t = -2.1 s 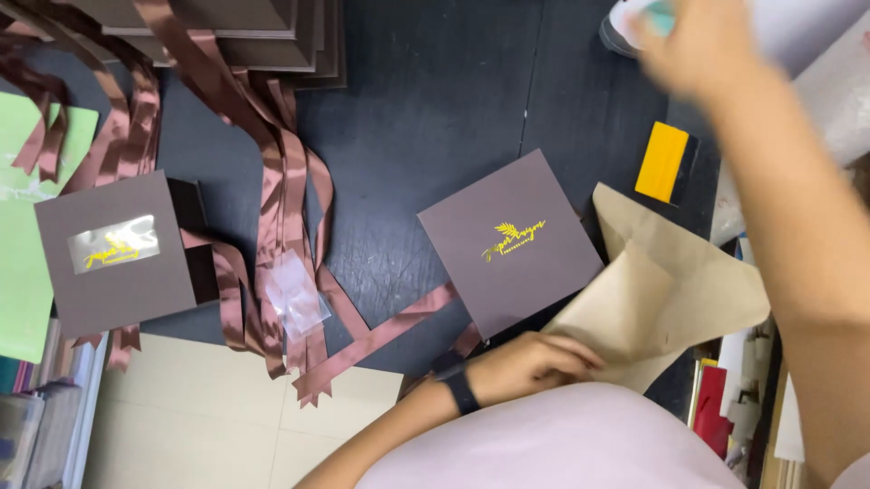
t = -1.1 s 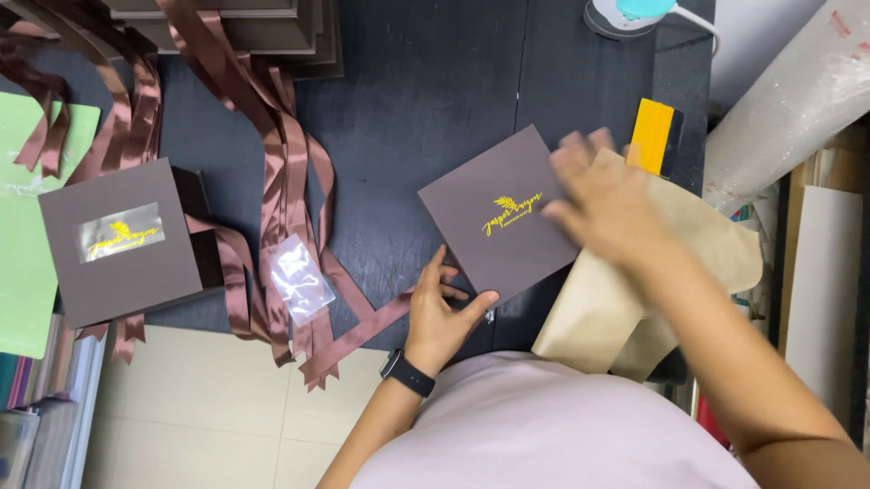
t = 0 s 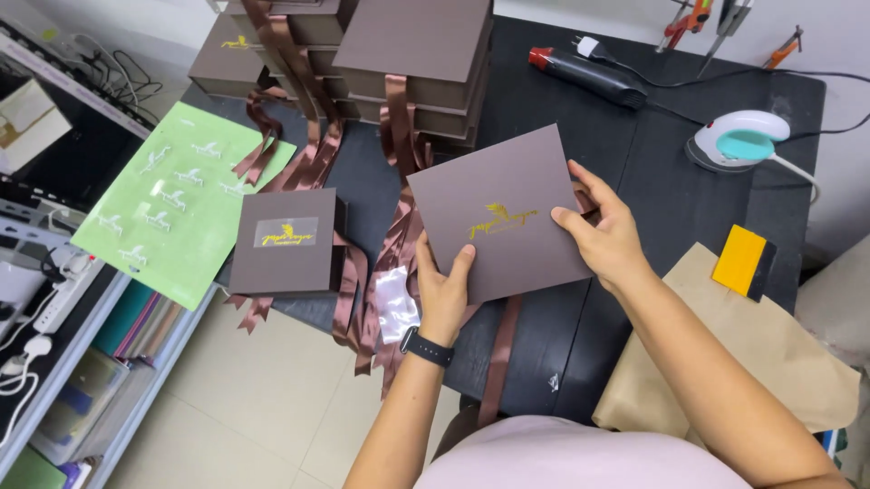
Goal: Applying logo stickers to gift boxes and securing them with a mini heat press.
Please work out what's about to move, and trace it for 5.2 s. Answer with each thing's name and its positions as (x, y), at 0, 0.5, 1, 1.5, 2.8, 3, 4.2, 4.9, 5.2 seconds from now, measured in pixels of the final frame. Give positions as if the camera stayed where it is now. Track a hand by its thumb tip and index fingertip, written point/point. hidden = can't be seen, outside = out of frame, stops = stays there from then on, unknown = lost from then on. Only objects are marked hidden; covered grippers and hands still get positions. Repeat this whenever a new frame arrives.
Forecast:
brown gift box with gold logo and ribbon: (503, 217) (495, 226) (484, 233) (485, 232) (497, 237) (493, 236) (496, 240) stops
left hand: (474, 246)/(434, 219) (481, 235)/(450, 230) (496, 240)/(437, 224) (496, 241)/(436, 226) (493, 262)/(422, 242) (489, 258)/(426, 244) (481, 260)/(429, 246) stops
right hand: (553, 213)/(569, 162) (545, 227)/(569, 170) (525, 245)/(550, 185) (536, 243)/(562, 184) (529, 228)/(544, 198) (531, 230)/(541, 201) (522, 235)/(544, 206) (514, 247)/(543, 203) (510, 253)/(543, 200)

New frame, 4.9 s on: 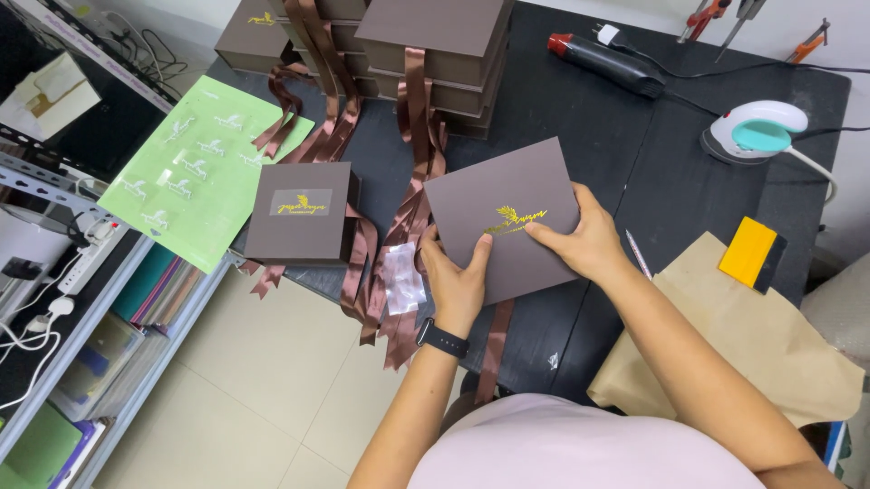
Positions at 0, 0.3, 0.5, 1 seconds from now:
right hand: (525, 227)/(556, 186) (521, 231)/(557, 182) (540, 210)/(557, 181) (529, 222)/(556, 190)

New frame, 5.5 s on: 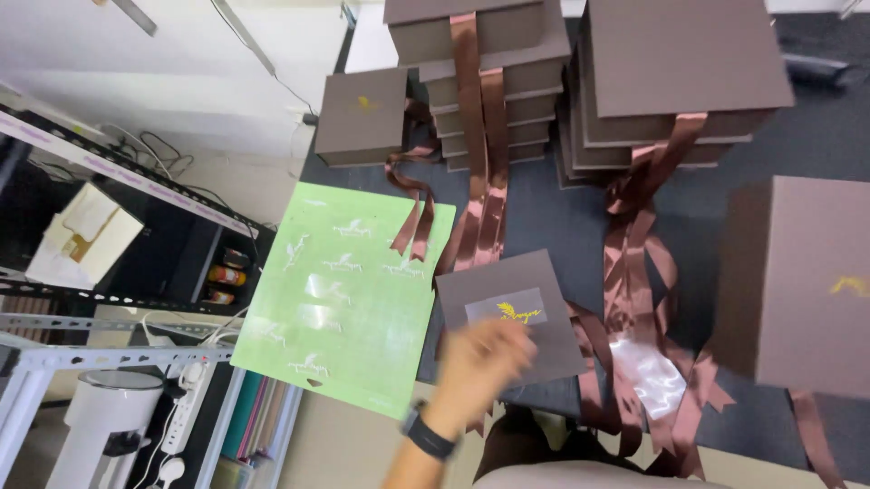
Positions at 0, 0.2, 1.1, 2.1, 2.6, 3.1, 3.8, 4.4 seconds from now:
brown gift box with gold logo and ribbon: hidden (686, 265) (308, 147) (358, 106) stops
plain brown gift box with ribbon: (680, 61) (680, 61) (680, 61) (680, 61) (698, 56) (785, 122) outside outside
left hand: (517, 338)/(527, 330) (616, 399)/(604, 388) (293, 173)/(299, 192) (340, 135)/(327, 161) (589, 201)/(574, 188) (762, 208)/(717, 197) outside/(773, 250) (864, 321)/(758, 268)

